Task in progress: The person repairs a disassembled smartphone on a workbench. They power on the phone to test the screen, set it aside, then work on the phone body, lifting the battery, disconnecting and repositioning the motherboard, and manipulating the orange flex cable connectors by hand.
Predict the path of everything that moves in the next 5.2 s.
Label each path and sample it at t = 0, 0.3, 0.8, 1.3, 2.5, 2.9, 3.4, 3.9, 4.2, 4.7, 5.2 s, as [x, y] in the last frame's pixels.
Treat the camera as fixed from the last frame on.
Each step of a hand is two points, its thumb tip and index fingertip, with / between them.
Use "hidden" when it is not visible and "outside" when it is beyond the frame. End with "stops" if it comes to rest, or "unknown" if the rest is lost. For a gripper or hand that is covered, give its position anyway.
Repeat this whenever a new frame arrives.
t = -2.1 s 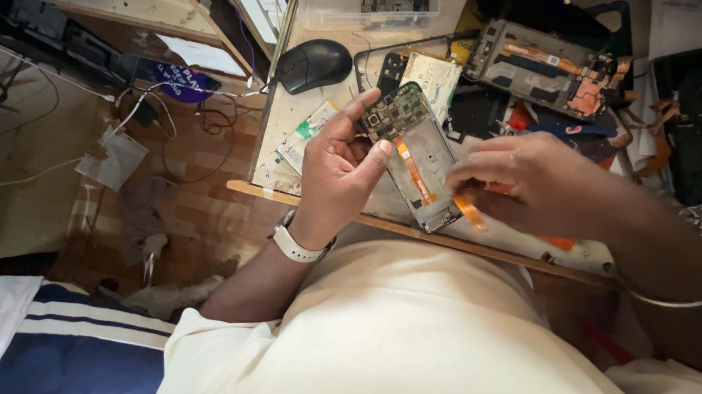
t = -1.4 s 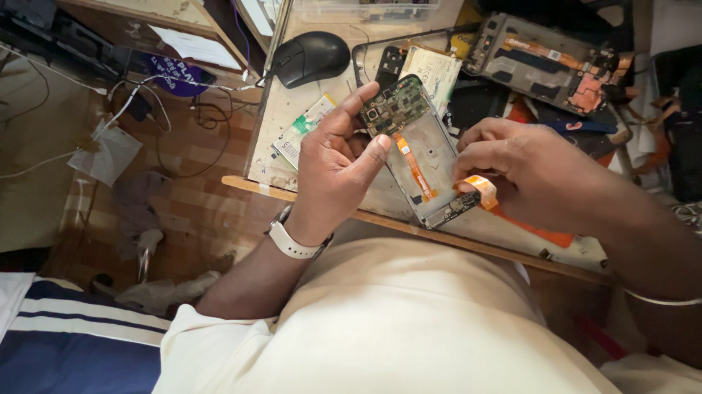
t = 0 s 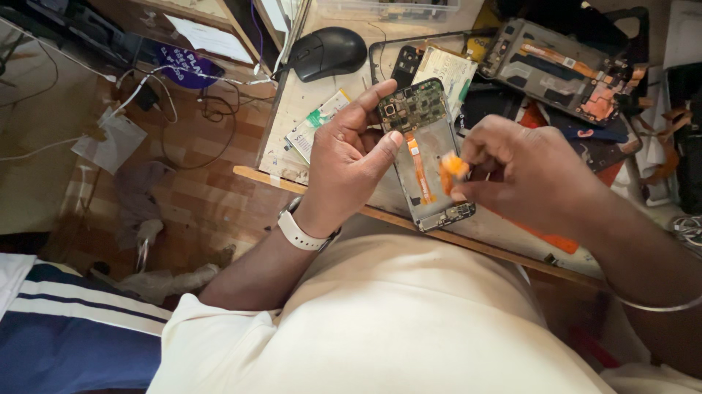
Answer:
opened smartphone body with green motherboard: [428, 154] [428, 154] [434, 161] [433, 161] [429, 154] [424, 152] [425, 151] [421, 155] [426, 159] [424, 156] [429, 140]
loose orange flex cable: [453, 175] [450, 171] [449, 178] [448, 175] [445, 150] hidden hidden hidden hidden hidden [436, 131]
left hand: [398, 136]/[393, 83] [397, 136]/[392, 83] [403, 141]/[402, 86] [405, 143]/[405, 87] [400, 137]/[395, 85] [400, 136]/[396, 83] [401, 136]/[399, 84] [399, 136]/[398, 88] [403, 138]/[404, 93] [402, 137]/[399, 92] [392, 123]/[385, 72]
right hand: [460, 194]/[473, 159] [453, 176]/[464, 146] [443, 152]/[448, 134] [437, 139]/[443, 122] [431, 154]/[449, 128] [431, 151]/[432, 115] [429, 155]/[424, 118] [424, 154]/[417, 123] [427, 159]/[422, 125] [424, 161]/[418, 125] [448, 158]/[435, 154]

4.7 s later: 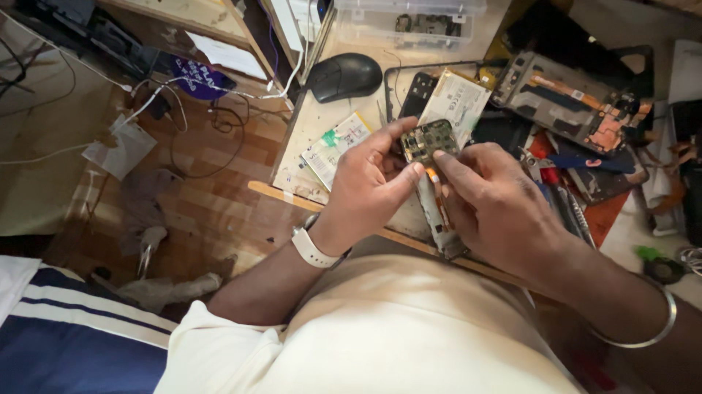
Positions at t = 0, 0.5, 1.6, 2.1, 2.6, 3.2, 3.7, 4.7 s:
opened smartphone body with green motherboard: [442, 188] [447, 172] [437, 185] [438, 186] [438, 186] [443, 188] [450, 187] [461, 189]
loose orange flex cable: hidden [453, 163] hidden hidden hidden [437, 170] [441, 169] [446, 169]
left hand: [420, 169]/[418, 123] [411, 156]/[405, 104] [422, 160]/[418, 132] [425, 161]/[421, 140] [425, 161]/[422, 133] [424, 163]/[426, 138] [415, 160]/[425, 124] [405, 183]/[450, 143]
right hand: [442, 194]/[437, 158] [467, 192]/[451, 185] [433, 174]/[432, 172] [428, 171]/[445, 180] [429, 172]/[446, 176] [435, 174]/[445, 177] [445, 171]/[449, 173] [450, 173]/[459, 187]

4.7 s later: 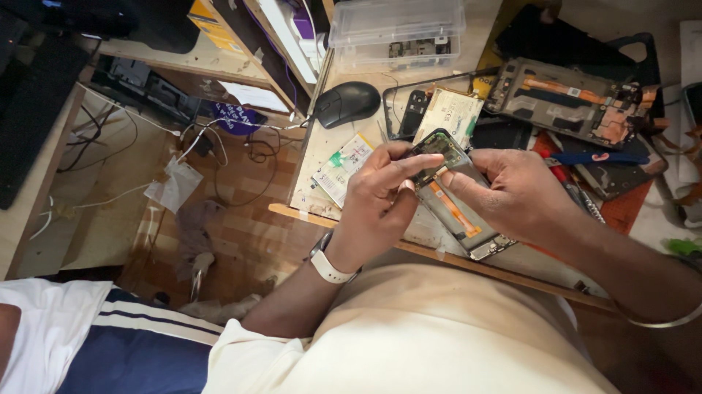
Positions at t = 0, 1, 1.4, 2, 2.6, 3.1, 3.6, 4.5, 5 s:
opened smartphone body with green motherboard: [458, 195] [463, 197] [466, 198] [479, 204] [473, 200] [473, 199] [469, 195] [456, 191] [462, 191]
loose orange flex cable: [446, 177] [458, 181] [475, 194] [506, 217] [498, 210] [500, 211] [496, 208] [485, 203] [490, 205]
left hand: [404, 193]/[438, 154] [417, 194]/[451, 161] [423, 202]/[458, 166] [431, 208]/[467, 172] [421, 195]/[449, 163] [421, 192]/[433, 166] [418, 193]/[430, 173] [412, 187]/[421, 170] [412, 188]/[422, 170]
right hand: [449, 181]/[462, 194] [456, 191]/[473, 195] [457, 180]/[461, 189] [469, 185]/[472, 194] [459, 171]/[455, 183] [461, 173]/[459, 184] [461, 174]/[460, 180] [453, 174]/[450, 180] [461, 182]/[463, 188]

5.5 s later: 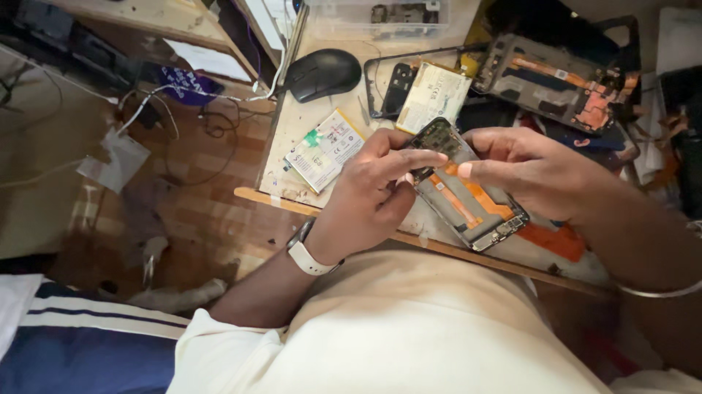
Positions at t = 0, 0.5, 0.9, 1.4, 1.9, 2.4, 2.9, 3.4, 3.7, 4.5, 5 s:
opened smartphone body with green motherboard: [463, 185] [454, 193] [454, 194] [449, 191] [445, 188] [441, 186] [440, 187] [439, 186] [444, 189] stops
loose orange flex cable: [482, 196] [476, 202] [473, 203] [443, 178] [452, 181] [462, 185] [461, 185] [452, 184] [448, 179] [432, 177] hidden
left hand: [403, 185]/[444, 158] [438, 181]/[431, 167] [434, 175]/[424, 168] [426, 172]/[416, 139] [423, 173]/[412, 136] [429, 180]/[413, 138] [425, 177]/[412, 137] [426, 173]/[417, 155] [433, 177]/[427, 167] [425, 176]/[421, 158] [421, 170]/[404, 125]
right hand: [460, 171]/[455, 178] [444, 182]/[440, 188] [444, 182]/[436, 181] [445, 183]/[427, 171] [435, 180]/[445, 168] [441, 185]/[451, 170] [434, 183]/[447, 169] [424, 187]/[450, 172] [429, 189]/[435, 167] [431, 179]/[436, 167] [429, 179]/[436, 171]

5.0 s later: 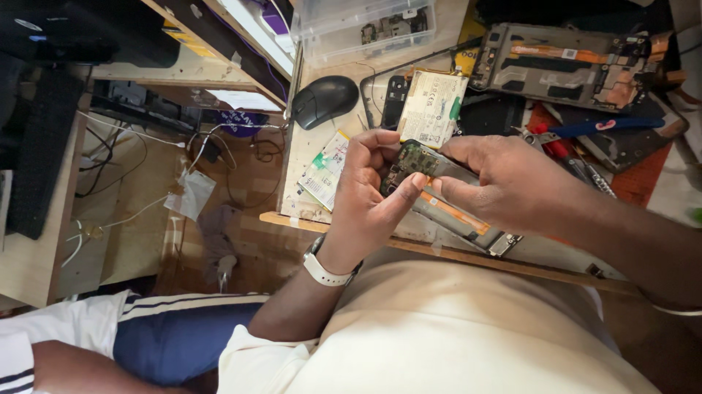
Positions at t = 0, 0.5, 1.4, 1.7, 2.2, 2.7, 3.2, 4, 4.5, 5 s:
opened smartphone body with green motherboard: [450, 199] [447, 200] [436, 200] [432, 200] [434, 187] [451, 188] [473, 202] [468, 202] [481, 209] [490, 216]
loose orange flex cable: hidden hidden [450, 186] [473, 189] [502, 195] [510, 177] [476, 175] [482, 162] [492, 157] [511, 181]
left hand: [422, 179]/[398, 136] [422, 180]/[397, 136] [412, 183]/[403, 144] [406, 176]/[399, 140] [385, 171]/[374, 135] [401, 182]/[398, 151] [474, 167]/[458, 172] [460, 172]/[477, 151] [474, 165]/[489, 149] [492, 165]/[508, 145]
right hand: [432, 188]/[444, 177] [426, 187]/[445, 182] [438, 201]/[454, 158] [431, 206]/[446, 161] [498, 180]/[502, 170] [505, 156]/[495, 127] [500, 130]/[498, 102] [507, 143]/[482, 111] [510, 151]/[484, 118] [522, 159]/[489, 122]

